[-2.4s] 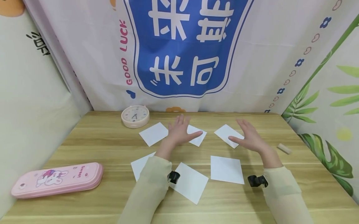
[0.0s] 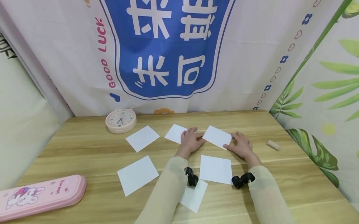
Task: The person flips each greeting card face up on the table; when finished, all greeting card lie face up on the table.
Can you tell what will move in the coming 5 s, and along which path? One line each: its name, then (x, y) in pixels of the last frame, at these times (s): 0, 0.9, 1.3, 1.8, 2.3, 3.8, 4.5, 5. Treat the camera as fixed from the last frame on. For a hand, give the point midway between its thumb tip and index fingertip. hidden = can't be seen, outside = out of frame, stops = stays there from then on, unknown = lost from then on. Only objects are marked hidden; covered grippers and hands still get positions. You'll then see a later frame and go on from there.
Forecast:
greeting card with plum blossom picture: (217, 137) (216, 134) (216, 133) (217, 131) (216, 128) (215, 129) (215, 132) (216, 135)
left hand: (200, 136) (197, 133) (197, 132) (199, 130) (198, 128) (198, 124) (199, 128) (199, 131)
right hand: (223, 139) (223, 134) (224, 130) (224, 125) (224, 125) (222, 125) (222, 129) (220, 134)

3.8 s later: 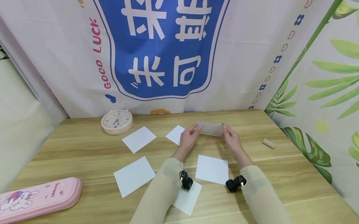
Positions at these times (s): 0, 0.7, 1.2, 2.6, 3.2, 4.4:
greeting card with plum blossom picture: (210, 129) (211, 132) (211, 135) (212, 138) stops
left hand: (194, 124) (195, 127) (195, 131) (198, 139) stops
right hand: (218, 124) (218, 129) (217, 133) (216, 138) (217, 139) (218, 136)

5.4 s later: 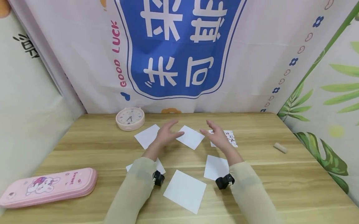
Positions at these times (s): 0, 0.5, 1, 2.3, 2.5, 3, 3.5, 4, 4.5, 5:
left hand: (176, 126) (173, 135) (173, 138) (170, 139) (170, 140) (171, 141) (171, 141) (173, 138) (173, 138) (171, 135)
right hand: (199, 124) (192, 136) (191, 141) stops

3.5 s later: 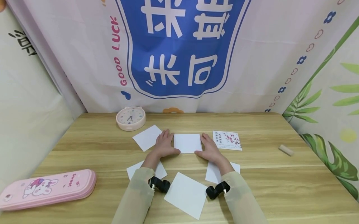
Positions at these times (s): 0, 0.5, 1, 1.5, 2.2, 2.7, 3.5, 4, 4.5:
greeting card with red calligraphy: (187, 143) (188, 142) (189, 141) (188, 138) (189, 137) (189, 136) (191, 134) stops
left hand: (172, 142) (174, 139) (174, 139) (173, 136) (173, 133) (174, 131) stops

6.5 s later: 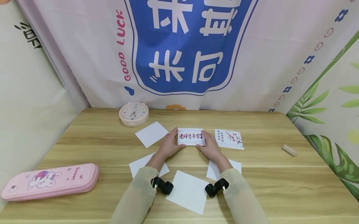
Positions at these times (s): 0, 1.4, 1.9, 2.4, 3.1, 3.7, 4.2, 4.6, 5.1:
right hand: (194, 137) (196, 138) (196, 137) (186, 125) (161, 130) (159, 136) stops

